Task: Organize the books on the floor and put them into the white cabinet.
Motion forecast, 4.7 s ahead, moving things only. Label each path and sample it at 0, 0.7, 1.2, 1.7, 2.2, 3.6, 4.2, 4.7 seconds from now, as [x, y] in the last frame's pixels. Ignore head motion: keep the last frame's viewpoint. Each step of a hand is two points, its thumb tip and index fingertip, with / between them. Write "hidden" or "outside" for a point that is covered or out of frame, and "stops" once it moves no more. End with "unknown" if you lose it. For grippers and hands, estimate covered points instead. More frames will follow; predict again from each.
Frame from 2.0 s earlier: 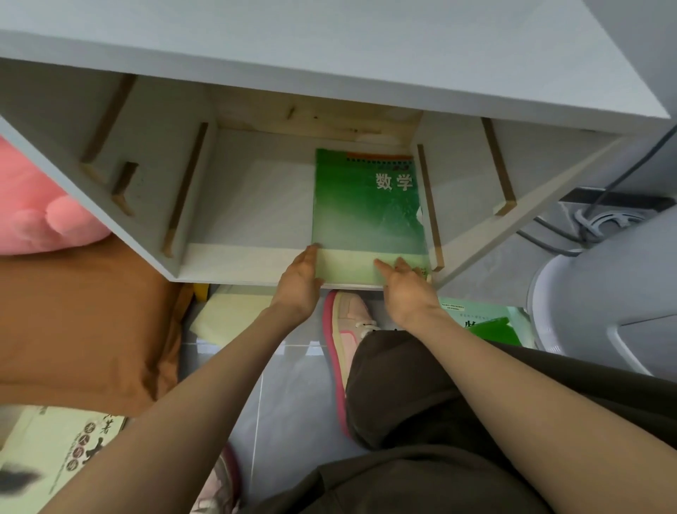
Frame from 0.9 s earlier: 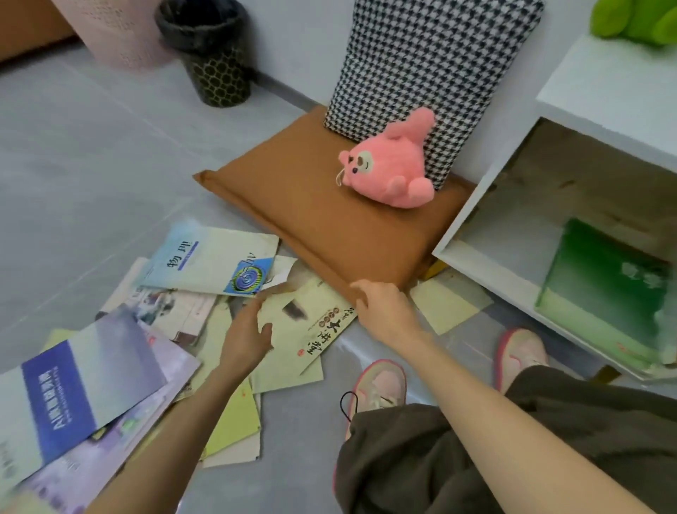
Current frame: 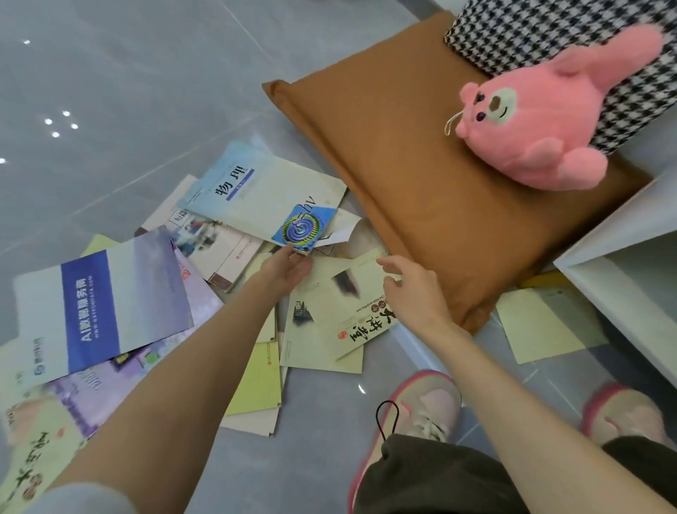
physics textbook with blue spiral: [267, 198] [263, 230] [291, 244] [435, 262] [611, 339] outside outside outside
left hand: [301, 245]/[306, 250] [257, 286]/[269, 272] [262, 311]/[293, 282] [351, 250]/[359, 258] [630, 322]/[644, 318] outside outside outside
right hand: [392, 277]/[378, 256] [365, 295]/[350, 264] [358, 290]/[330, 255] [539, 297]/[537, 303] outside outside outside outside

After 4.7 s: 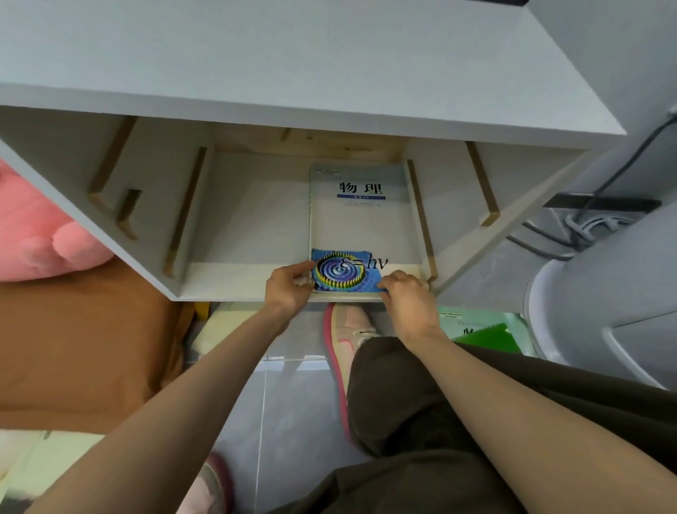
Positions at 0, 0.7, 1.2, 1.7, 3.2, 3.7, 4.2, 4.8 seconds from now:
left hand: [310, 282]/[309, 263] [209, 299]/[226, 267] outside outside outside outside outside outside
right hand: [383, 295]/[380, 279] [297, 284]/[272, 264] [35, 447]/outside outside outside outside outside [231, 448]/[185, 439]

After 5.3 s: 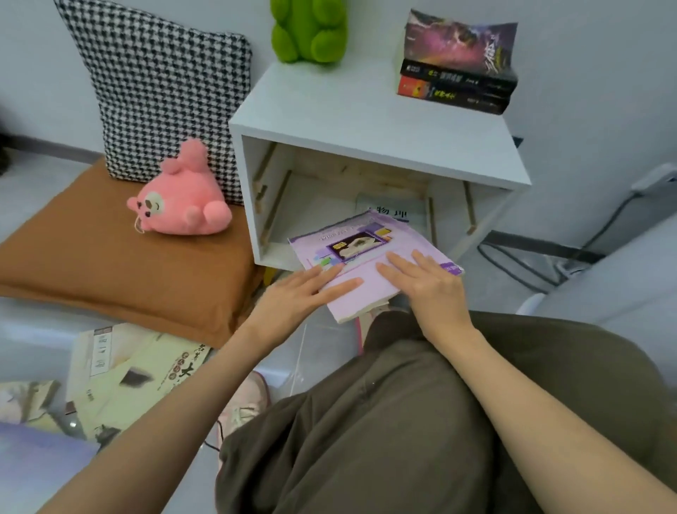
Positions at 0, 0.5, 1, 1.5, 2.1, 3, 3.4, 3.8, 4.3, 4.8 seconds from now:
purple textbook: [370, 260] [378, 269] [386, 253] [390, 248] [391, 242] [394, 236] stops
blue and white AI brochure: [37, 464] [37, 464] [37, 464] [37, 464] [37, 464] [37, 464] [37, 464] [37, 464] outside outside
left hand: [316, 302]/[351, 276] [340, 286]/[358, 257] [351, 296]/[358, 272] [349, 286]/[358, 261] [347, 273]/[357, 251] [287, 258]/[290, 236] [172, 308]/[165, 276] [58, 420]/[41, 389] outside outside/[12, 506]
right hand: [402, 303]/[385, 272] [404, 285]/[385, 260] [397, 287]/[389, 264] [399, 292]/[393, 263] [389, 282]/[391, 261] [341, 262]/[337, 232] [242, 286]/[229, 250] [139, 365]/[115, 331] [109, 454]/[76, 435] [116, 452]/[79, 439]

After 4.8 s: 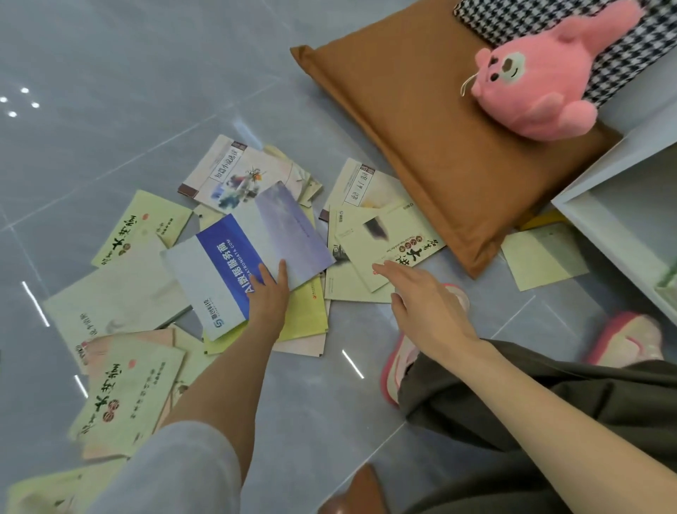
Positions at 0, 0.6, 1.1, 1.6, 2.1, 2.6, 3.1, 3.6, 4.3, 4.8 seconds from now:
blue and white AI brochure: [249, 260] [346, 241] [547, 265] outside outside outside outside outside outside outside
left hand: [271, 304]/[278, 258] [319, 280]/[352, 254] [480, 278]/[527, 270] [658, 274]/outside outside outside [643, 307]/outside [654, 300]/outside outside outside
right hand: [398, 291]/[376, 258] [462, 289]/[446, 233] [614, 321]/[594, 270] outside outside outside outside outside outside outside

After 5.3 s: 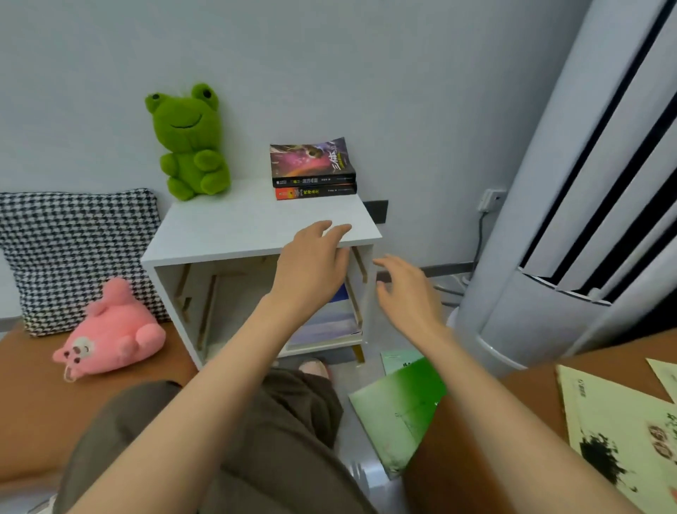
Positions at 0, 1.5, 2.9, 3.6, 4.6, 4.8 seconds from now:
green math textbook with graph: [400, 411] [413, 403] [366, 390] [330, 353] [302, 340] [306, 331]
left hand: [344, 241]/[346, 217] [346, 378]/[360, 362] [318, 370]/[347, 335] [307, 349]/[323, 330] [268, 361]/[293, 336] [270, 363]/[299, 332]
right hand: [377, 279]/[374, 256] [370, 432]/[386, 402] [369, 371]/[355, 360] [346, 365]/[336, 341] [352, 368]/[324, 341] [357, 367]/[333, 335]

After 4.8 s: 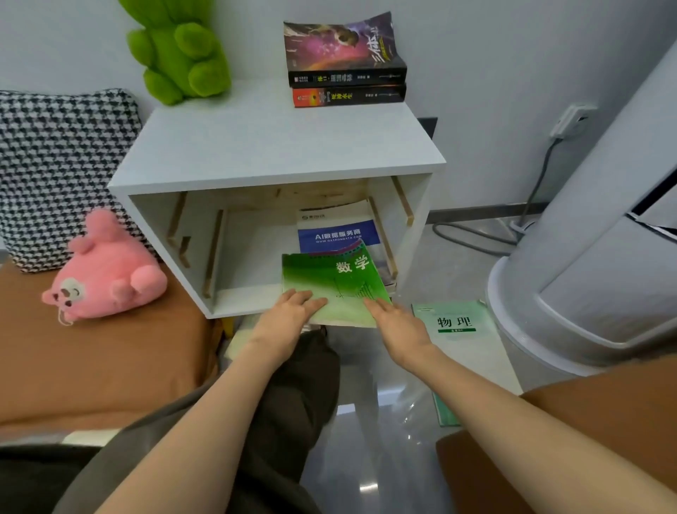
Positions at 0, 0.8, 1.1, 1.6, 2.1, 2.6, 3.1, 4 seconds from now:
green math textbook with graph: [334, 286] [338, 244] stops
pale green physics textbook: [468, 352] [468, 352] [468, 352] [468, 352] [468, 352] [467, 354] [470, 354] [430, 336]
left hand: [289, 323]/[326, 286] [328, 291]/[325, 262] [325, 295]/[326, 264] [326, 294]/[329, 263] [357, 303]/[372, 288] [373, 315]/[386, 297] [373, 318]/[387, 299] [339, 323]/[358, 277]
right hand: [396, 331]/[367, 291] [382, 285]/[366, 258] [384, 290]/[365, 258] [388, 298]/[368, 267] [410, 324]/[411, 312] [417, 373]/[434, 352] [441, 375]/[449, 352] [423, 336]/[416, 327]

